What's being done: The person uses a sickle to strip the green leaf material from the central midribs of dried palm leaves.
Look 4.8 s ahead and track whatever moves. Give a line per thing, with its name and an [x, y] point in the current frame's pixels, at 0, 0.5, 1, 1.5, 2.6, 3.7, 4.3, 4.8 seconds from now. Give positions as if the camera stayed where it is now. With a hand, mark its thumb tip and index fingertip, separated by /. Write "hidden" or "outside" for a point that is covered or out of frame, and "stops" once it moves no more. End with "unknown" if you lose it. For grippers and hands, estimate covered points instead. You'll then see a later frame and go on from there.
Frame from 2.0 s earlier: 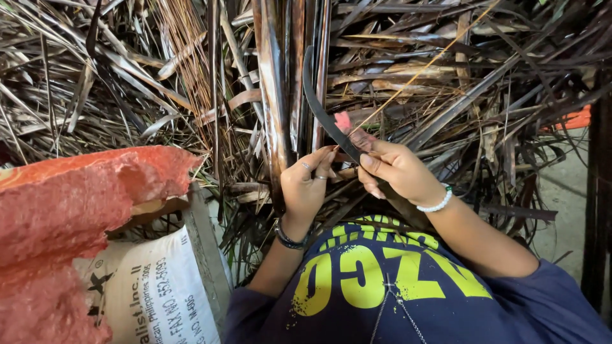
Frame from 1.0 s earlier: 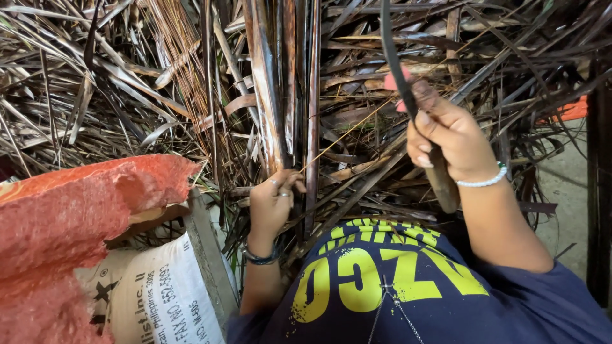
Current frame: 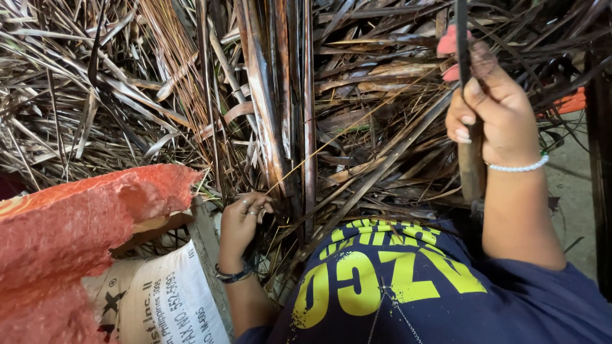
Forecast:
curved sickle with wooden handle: [465, 72] [413, 100] [398, 113] [426, 102] [556, 124] [405, 121] [439, 98] [363, 147]
thin palm midrib: [378, 108] [387, 106] [385, 116] [385, 113] hidden hidden [386, 122] [416, 111]
left hand: [262, 198]/[271, 199] [306, 177]/[307, 167] [321, 163]/[326, 163] [289, 175]/[296, 174] [98, 222]/[83, 204] [248, 188]/[244, 193] [280, 193]/[277, 199] [347, 184]/[336, 161]
right hand: [462, 87]/[461, 50] [421, 121]/[404, 100] [411, 127]/[392, 101] [435, 118]/[415, 103] [597, 78]/[587, 104] [416, 126]/[410, 137] [445, 107]/[435, 78] [384, 160]/[367, 152]

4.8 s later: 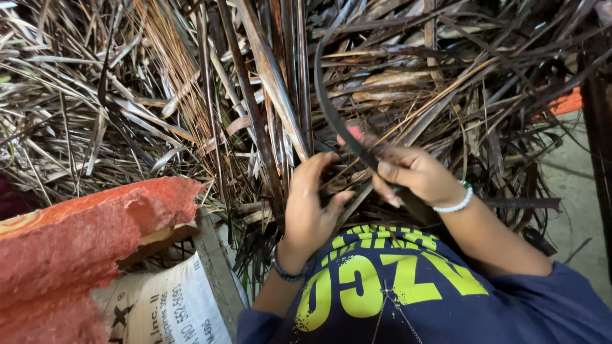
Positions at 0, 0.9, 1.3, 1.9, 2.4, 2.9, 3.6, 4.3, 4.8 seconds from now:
curved sickle with wooden handle: [361, 153] [483, 97] [356, 161] [353, 182] [445, 106] [452, 86] [444, 92] [423, 97] [419, 96]
thin palm midrib: [411, 117] [371, 147] [383, 141] [379, 149] [381, 164] hidden hidden hidden hidden
dried brown palm leaf: [271, 76] [271, 76] [271, 76] [271, 76] [271, 76] [271, 76] [271, 76] [271, 76] [247, 85]
left hand: [347, 189]/[336, 168] [342, 193]/[351, 206] [357, 187]/[364, 184] [351, 198]/[357, 217] [348, 214]/[341, 220] [109, 263]/[159, 233] [167, 121]/[164, 104] [304, 142]/[288, 142] [286, 150]/[279, 135]
right hand: [383, 165]/[366, 157] [479, 90]/[492, 113] [380, 174]/[362, 169] [378, 191]/[360, 188] [447, 109]/[450, 126] [451, 95]/[442, 82] [444, 101]/[439, 96] [424, 104]/[415, 107] [420, 110]/[405, 94]

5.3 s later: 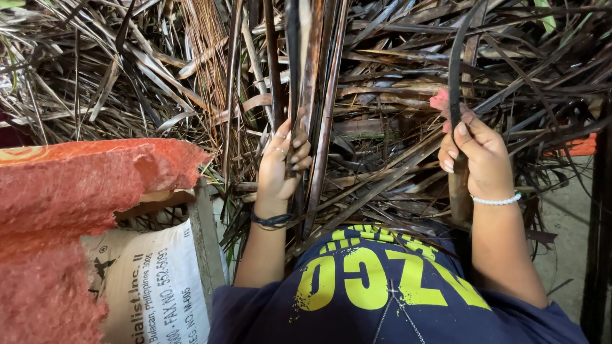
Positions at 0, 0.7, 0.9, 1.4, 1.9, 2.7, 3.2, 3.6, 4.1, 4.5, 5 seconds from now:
curved sickle with wooden handle: [455, 115] [378, 143] [389, 144] [371, 168] [366, 167] [363, 180] [362, 163] [364, 181] [363, 186] [369, 176] [359, 167]
dried brown palm leaf: [304, 43] [455, 76] [468, 73] [457, 79] [475, 85] [497, 96] [434, 81] [432, 80] [463, 93] [502, 120] [471, 95]
left hand: [294, 133]/[304, 112] [369, 158]/[372, 148] [370, 165]/[379, 164] [366, 172]/[363, 182] [368, 170]/[368, 184] [358, 185]/[348, 196] [363, 182]/[354, 164] [373, 199]/[367, 220] [374, 203]/[362, 224] [357, 198]/[361, 177] [367, 188]/[364, 179]
right hand: [453, 126]/[441, 101] [392, 158]/[375, 146] [400, 159]/[383, 148] [393, 183]/[373, 159] [388, 181]/[370, 169] [388, 192]/[373, 195] [380, 173]/[387, 191] [389, 193]/[373, 191] [388, 197]/[372, 193] [389, 190]/[379, 198] [378, 178]/[368, 182]

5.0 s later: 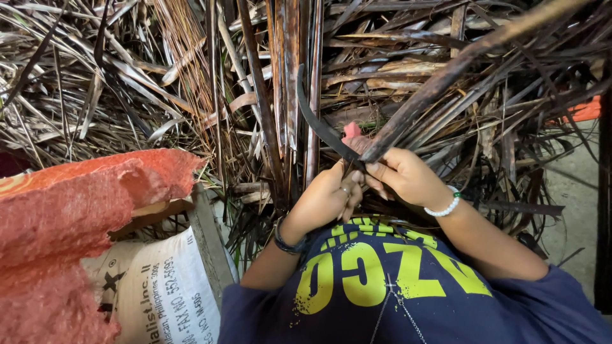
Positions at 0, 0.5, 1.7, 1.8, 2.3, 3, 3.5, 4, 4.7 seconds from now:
curved sickle with wooden handle: [348, 154] [428, 91] [403, 99] [399, 98] [456, 75] [437, 63] outside outside [452, 59]
dried brown palm leaf: [457, 67] [455, 64] [436, 74] [431, 73] [460, 72] [489, 28] [503, 40] [387, 61] [492, 18]
left hand: [358, 175]/[355, 166] [349, 189]/[354, 196] [344, 182]/[352, 181] [341, 183]/[349, 193] [316, 193]/[323, 199] [389, 161]/[391, 150] [314, 171]/[320, 174] [286, 172]/[284, 153] [414, 113]/[416, 100]
right hand: [368, 164]/[359, 169] [441, 105]/[444, 121] [416, 119]/[407, 110] [414, 123]/[405, 111] [462, 83]/[460, 81] [447, 90]/[432, 82] outside outside [463, 84]/[457, 61]

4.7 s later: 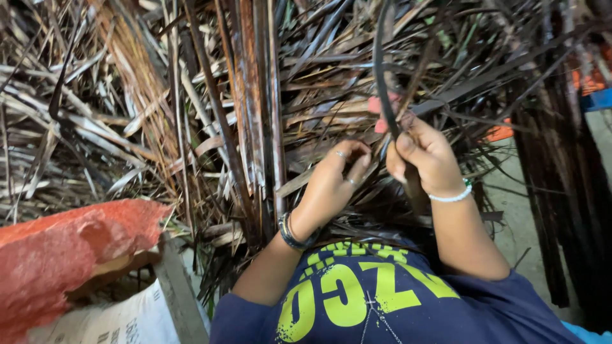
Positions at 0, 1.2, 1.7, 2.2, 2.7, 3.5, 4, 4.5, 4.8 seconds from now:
curved sickle with wooden handle: [390, 117] [374, 150] [390, 136] [405, 145] [351, 159] [327, 187] [333, 179] [333, 179] [354, 160]
dried brown palm leaf: [413, 86] [402, 115] [405, 113] [407, 113] [386, 113] [390, 114] [381, 112] [384, 113] [368, 114]
left hand: [368, 161]/[368, 150] [335, 195]/[349, 190] [346, 197]/[345, 195] [338, 211]/[354, 203] [334, 196]/[336, 182] [323, 192]/[331, 195] [322, 194]/[330, 191] [326, 191]/[330, 190] [321, 198]/[329, 206]
right hand: [402, 136]/[394, 118] [382, 160]/[366, 153] [396, 144]/[384, 148] [410, 150]/[392, 160] [362, 166]/[352, 179] [343, 197]/[326, 189] [348, 185]/[336, 182] [345, 188]/[333, 186] [355, 175]/[355, 182]

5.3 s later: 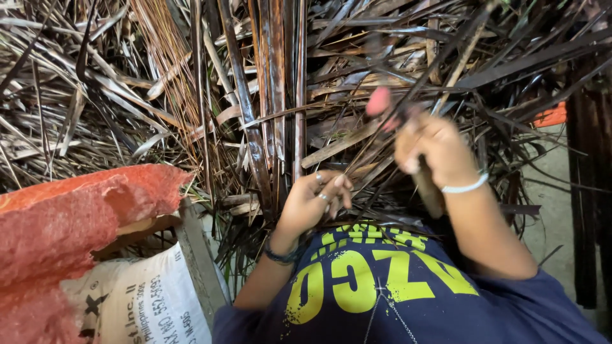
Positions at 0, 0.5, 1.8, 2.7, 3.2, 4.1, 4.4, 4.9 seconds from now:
curved sickle with wooden handle: [402, 119] [341, 168] [371, 136] [440, 87] [330, 184] [375, 131] [405, 105] [341, 179]
dried brown palm leaf: [421, 84] [420, 93] [400, 87] [416, 109] [387, 106] [395, 90] [408, 87] [416, 101]
left hand: [342, 177]/[352, 182] [339, 174]/[342, 182] [332, 186]/[343, 194] [291, 232]/[292, 244] [320, 197]/[328, 203] [305, 205]/[309, 193] [299, 210]/[307, 204] [304, 209]/[314, 214]
right hand: [401, 133]/[394, 136] [360, 177]/[345, 170] [385, 144]/[373, 136] [440, 102]/[430, 107] [349, 190]/[344, 197] [377, 142]/[362, 135] [404, 118]/[395, 111] [363, 180]/[340, 165]

